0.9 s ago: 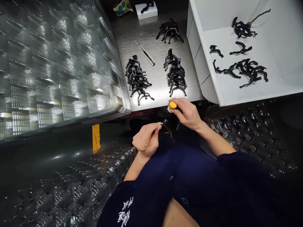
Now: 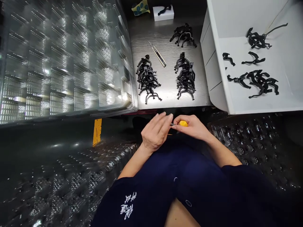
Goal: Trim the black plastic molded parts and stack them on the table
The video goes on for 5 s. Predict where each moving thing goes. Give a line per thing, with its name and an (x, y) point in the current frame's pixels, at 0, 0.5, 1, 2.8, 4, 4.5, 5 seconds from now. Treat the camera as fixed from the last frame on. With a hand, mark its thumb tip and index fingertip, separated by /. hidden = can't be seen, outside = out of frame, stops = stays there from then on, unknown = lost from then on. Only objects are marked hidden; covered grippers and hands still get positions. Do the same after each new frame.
yellow-handled trimming tool: (183, 124) (185, 125) (199, 123) (189, 112) (184, 111) stops
black curved plastic part: (172, 125) (169, 121) (183, 90) (186, 91) stops
black curved plastic part: (233, 79) (233, 79) (233, 79) (177, 121) (178, 127) stops
left hand: (170, 126)/(170, 115) (166, 124)/(164, 113) (175, 95)/(177, 88) (162, 118)/(163, 116) (170, 127)/(174, 126) (166, 131)/(176, 129) (168, 132)/(179, 129)
right hand: (171, 127)/(176, 128) (177, 123)/(177, 125) (187, 121)/(187, 116) (187, 117)/(181, 105) (181, 117)/(179, 108) (182, 115)/(178, 109) (181, 117)/(177, 110)

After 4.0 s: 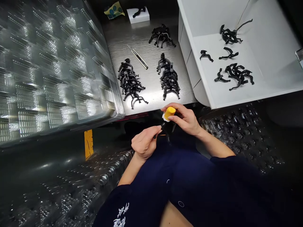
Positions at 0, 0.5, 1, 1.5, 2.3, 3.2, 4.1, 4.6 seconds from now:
black curved plastic part: (164, 129) (165, 131) (165, 131) (162, 130) (153, 127) (160, 131) stops
left hand: (158, 130)/(161, 129) (154, 134)/(163, 131) (156, 135)/(166, 131) (156, 130)/(160, 129) (149, 120)/(148, 122) (154, 130)/(156, 129) (153, 130)/(155, 129) (152, 131)/(154, 130)
right hand: (167, 119)/(164, 110) (169, 116)/(164, 111) (168, 118)/(162, 112) (168, 117)/(163, 110) (167, 119)/(163, 112) (169, 114)/(168, 106) (167, 119)/(164, 109) (167, 119)/(165, 111)

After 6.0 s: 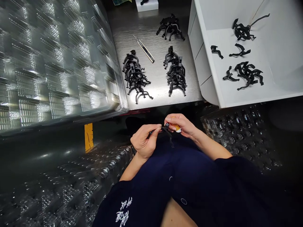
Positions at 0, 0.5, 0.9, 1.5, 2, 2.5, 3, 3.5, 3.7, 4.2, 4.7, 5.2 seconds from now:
yellow-handled trimming tool: (177, 127) (177, 124) (175, 114) (174, 112) (170, 122) (175, 112) (174, 113) (175, 114) (168, 119) (176, 126) stops
black curved plastic part: (166, 129) (167, 128) (168, 127) (168, 128) (173, 135) (168, 130) (168, 129) (165, 129) (166, 129) (154, 120) stops
left hand: (158, 127)/(160, 127) (160, 127)/(162, 128) (161, 127)/(162, 127) (161, 129)/(165, 129) (167, 139)/(175, 134) (161, 132)/(165, 131) (161, 132)/(165, 131) (157, 127)/(158, 127) (159, 128)/(160, 127) (147, 122)/(146, 121) (147, 125)/(146, 125) (147, 126)/(146, 125)
right hand: (165, 119)/(166, 125) (166, 118)/(168, 125) (174, 119)/(170, 107) (172, 116)/(167, 109) (170, 123)/(164, 116) (172, 116)/(168, 109) (172, 117)/(169, 109) (175, 119)/(170, 109) (167, 122)/(162, 115) (164, 134)/(168, 133) (163, 130)/(170, 131) (164, 129)/(169, 130)

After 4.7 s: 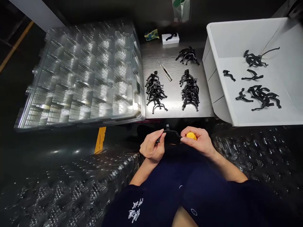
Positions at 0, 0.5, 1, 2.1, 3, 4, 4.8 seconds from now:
yellow-handled trimming tool: (191, 136) (190, 135) (189, 137) (187, 140) (228, 153) (260, 62) (187, 133)
black curved plastic part: (169, 130) (168, 130) (168, 130) (171, 131) (187, 50) (180, 52) (180, 52)
black curved plastic part: (229, 75) (229, 75) (229, 75) (229, 75) (229, 75) (235, 64) (177, 134)
left hand: (163, 132)/(163, 132) (162, 133)/(162, 133) (163, 132)/(164, 132) (167, 132)/(170, 130) (185, 45)/(185, 42) (180, 107)/(177, 89) (174, 139)/(177, 135)
right hand: (178, 138)/(183, 141) (178, 138)/(182, 140) (177, 140)/(181, 142) (179, 143)/(180, 143) (214, 160)/(208, 150) (235, 67)/(246, 70) (177, 136)/(177, 131)

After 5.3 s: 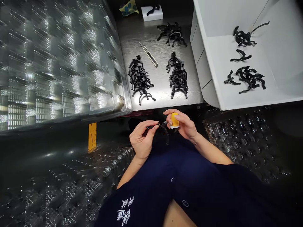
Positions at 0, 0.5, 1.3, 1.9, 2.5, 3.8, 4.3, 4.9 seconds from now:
yellow-handled trimming tool: (175, 120) (170, 120) (172, 114) (174, 110) (173, 113) (172, 119) (172, 125) (170, 123)
black curved plastic part: (164, 127) (162, 127) (166, 128) (164, 127) (163, 127) (164, 128) (157, 123) (163, 127)
left hand: (157, 124)/(158, 124) (156, 126)/(156, 125) (159, 128)/(163, 128) (156, 124)/(157, 125) (155, 123)/(155, 123) (156, 125)/(156, 125) (153, 118)/(150, 119) (161, 126)/(162, 127)
right hand: (173, 117)/(165, 115) (168, 123)/(165, 113) (169, 119)/(164, 110) (172, 114)/(168, 107) (172, 117)/(168, 109) (173, 122)/(166, 116) (171, 124)/(167, 118) (171, 122)/(165, 114)

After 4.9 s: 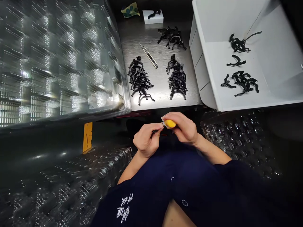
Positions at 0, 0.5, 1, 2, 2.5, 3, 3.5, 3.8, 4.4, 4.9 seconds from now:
yellow-handled trimming tool: (169, 124) (174, 116) (174, 114) (172, 113) (173, 115) (172, 117) (167, 126) (170, 125) (174, 121) (175, 126)
black curved plastic part: (162, 127) (170, 129) (169, 130) (155, 121) (158, 122) (158, 124) (156, 125) (160, 127) (166, 132) (165, 136)
left hand: (161, 127)/(162, 127) (160, 134)/(170, 131) (161, 132)/(167, 131) (146, 121)/(145, 121) (150, 123)/(150, 123) (150, 123)/(149, 123) (152, 119)/(149, 120) (156, 124)/(156, 124) (158, 132)/(158, 132) (158, 136)/(158, 135)
right hand: (170, 122)/(165, 115) (172, 120)/(167, 114) (174, 118)/(168, 113) (171, 117)/(168, 108) (172, 118)/(170, 109) (170, 122)/(168, 112) (168, 124)/(164, 116) (170, 123)/(164, 116) (174, 124)/(170, 117) (174, 129)/(171, 119)

